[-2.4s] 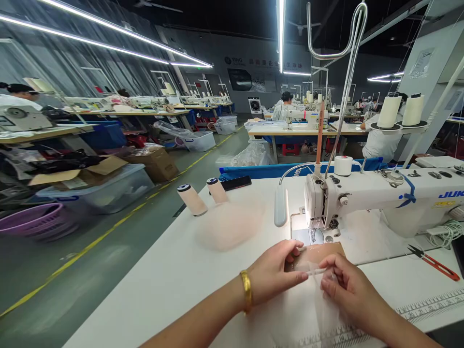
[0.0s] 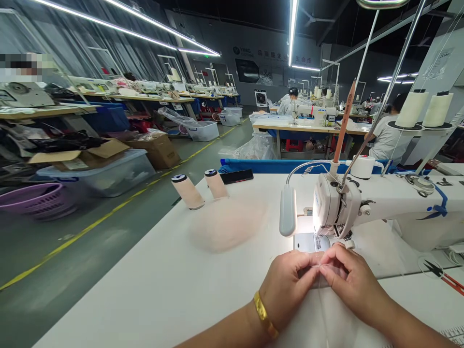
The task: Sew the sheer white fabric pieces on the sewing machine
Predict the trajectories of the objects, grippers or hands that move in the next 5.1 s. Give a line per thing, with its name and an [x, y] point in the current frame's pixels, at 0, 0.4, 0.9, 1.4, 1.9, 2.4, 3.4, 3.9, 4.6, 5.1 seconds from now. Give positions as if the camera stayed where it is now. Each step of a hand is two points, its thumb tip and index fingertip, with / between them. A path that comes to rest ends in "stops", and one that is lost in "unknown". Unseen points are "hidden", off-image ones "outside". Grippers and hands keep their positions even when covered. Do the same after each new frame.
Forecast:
sheer white fabric piece: [319, 305] [319, 308] [321, 307] [323, 306] [323, 306] [326, 303] [326, 288] [327, 283] [325, 257] [325, 249]
left hand: [321, 266]/[334, 267] [321, 269]/[326, 272] [327, 270]/[318, 273] [331, 270]/[324, 263] [324, 266]/[311, 280] [316, 263]/[317, 278] [315, 269]/[320, 266] [319, 282]/[320, 267] [309, 263]/[318, 259] [315, 252]/[316, 261]
right hand: [323, 267]/[323, 270] [326, 266]/[327, 275] [324, 261]/[326, 272] [325, 262]/[326, 273] [325, 262]/[330, 273] [326, 256]/[326, 259] [332, 253]/[321, 252] [334, 255]/[321, 253] [337, 252]/[329, 254] [337, 248]/[329, 248]

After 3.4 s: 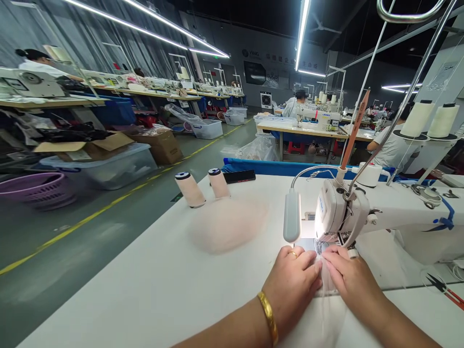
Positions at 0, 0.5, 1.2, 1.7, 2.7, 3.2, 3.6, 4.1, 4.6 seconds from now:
sheer white fabric piece: [326, 298] [327, 292] [326, 265] [326, 256] [324, 258] [323, 283] [323, 292] [324, 290] [323, 279]
left hand: [315, 277]/[320, 273] [319, 290]/[321, 275] [309, 270]/[318, 266] [315, 258]/[316, 268] [316, 259]/[318, 270] [319, 287]/[316, 296] [320, 294]/[319, 305] [323, 294]/[319, 303] [315, 276]/[316, 284]
right hand: [333, 261]/[321, 259] [335, 263]/[322, 260] [339, 261]/[330, 262] [339, 257]/[330, 255] [337, 256]/[329, 257] [325, 300]/[334, 304] [324, 330]/[331, 307] [327, 316]/[335, 307] [327, 297]/[331, 292]

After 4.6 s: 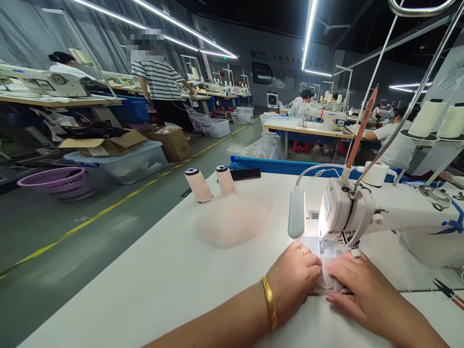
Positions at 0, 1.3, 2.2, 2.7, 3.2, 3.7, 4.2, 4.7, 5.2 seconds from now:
sheer white fabric piece: [326, 277] [325, 272] [324, 264] [323, 256] [321, 255] [327, 273] [326, 274] [325, 270] [324, 265]
left hand: [317, 274]/[319, 282] [316, 280]/[322, 291] [314, 271]/[317, 280] [312, 258]/[315, 267] [323, 274]/[306, 268] [314, 277]/[315, 279] [318, 272]/[320, 278] [315, 288]/[326, 298] [309, 277]/[320, 284]
right hand: [329, 295]/[333, 291] [328, 294]/[336, 299] [331, 278]/[328, 282] [332, 269]/[326, 269] [336, 267]/[327, 267] [346, 274]/[336, 283] [342, 276]/[332, 284] [341, 285]/[332, 296] [340, 279]/[326, 284]

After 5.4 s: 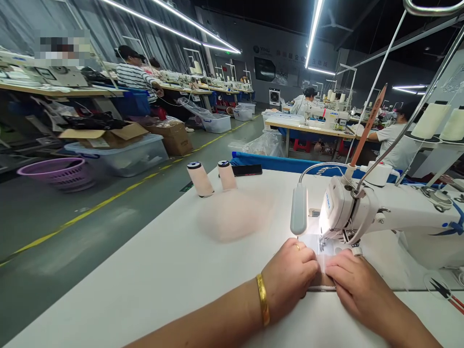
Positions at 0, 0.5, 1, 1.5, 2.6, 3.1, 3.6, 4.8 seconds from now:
sheer white fabric piece: [323, 262] [323, 260] [321, 248] [317, 247] [303, 284] [308, 289] [310, 271] [315, 275]
left hand: [307, 272]/[315, 278] [308, 276]/[316, 283] [311, 259]/[315, 266] [314, 257]/[312, 244] [295, 269]/[297, 266] [311, 268]/[308, 270] [319, 247]/[306, 258] [321, 265]/[308, 271]
right hand: [340, 279]/[329, 286] [339, 277]/[328, 285] [339, 264]/[325, 266] [339, 262]/[322, 250] [311, 320]/[319, 319] [314, 291]/[323, 290] [324, 271]/[322, 270] [318, 279]/[321, 271]

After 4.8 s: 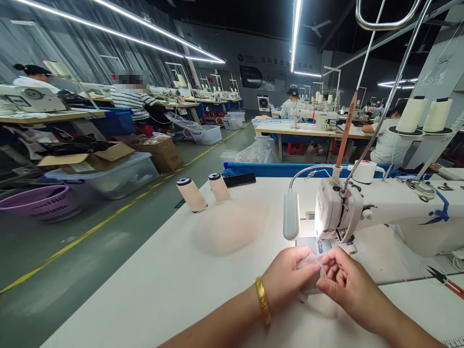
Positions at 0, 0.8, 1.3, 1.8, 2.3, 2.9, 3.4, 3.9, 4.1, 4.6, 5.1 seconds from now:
sheer white fabric piece: [315, 276] [321, 287] [321, 287] [319, 283] [321, 286] [323, 277] [323, 273] stops
left hand: [320, 266]/[308, 274] [324, 271]/[313, 283] [322, 270]/[308, 284] [324, 270]/[322, 272] [312, 266]/[314, 264] [316, 267]/[323, 272] unknown
right hand: [317, 280]/[321, 272] [327, 268]/[329, 279] [326, 267]/[327, 275] [327, 265]/[329, 277] [329, 264]/[330, 270] [333, 263]/[324, 269] [334, 257]/[323, 259] [338, 262]/[323, 258] [336, 275]/[324, 277] [332, 268]/[325, 275] [332, 279]/[329, 290]

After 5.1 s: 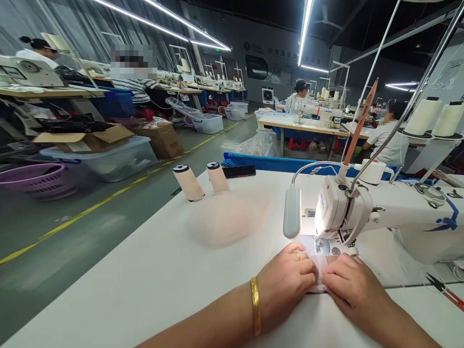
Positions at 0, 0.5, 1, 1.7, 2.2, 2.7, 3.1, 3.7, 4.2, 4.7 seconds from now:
sheer white fabric piece: [319, 271] [319, 266] [318, 264] [317, 253] [320, 253] [325, 267] [324, 267] [320, 265] stops
left hand: [309, 279]/[311, 292] [306, 273]/[311, 281] [305, 275]/[313, 282] [310, 256]/[310, 265] [314, 268]/[303, 273] [310, 271]/[301, 277] [315, 283]/[319, 282] [314, 279]/[317, 280] [314, 281]/[316, 281] [314, 273]/[316, 275]
right hand: [328, 281]/[325, 291] [331, 272]/[324, 281] [331, 270]/[320, 276] [330, 263]/[317, 264] [338, 255]/[326, 248] [349, 262]/[335, 266] [343, 264]/[325, 261] [337, 270]/[321, 274] [336, 270]/[317, 269] [340, 265]/[320, 262]

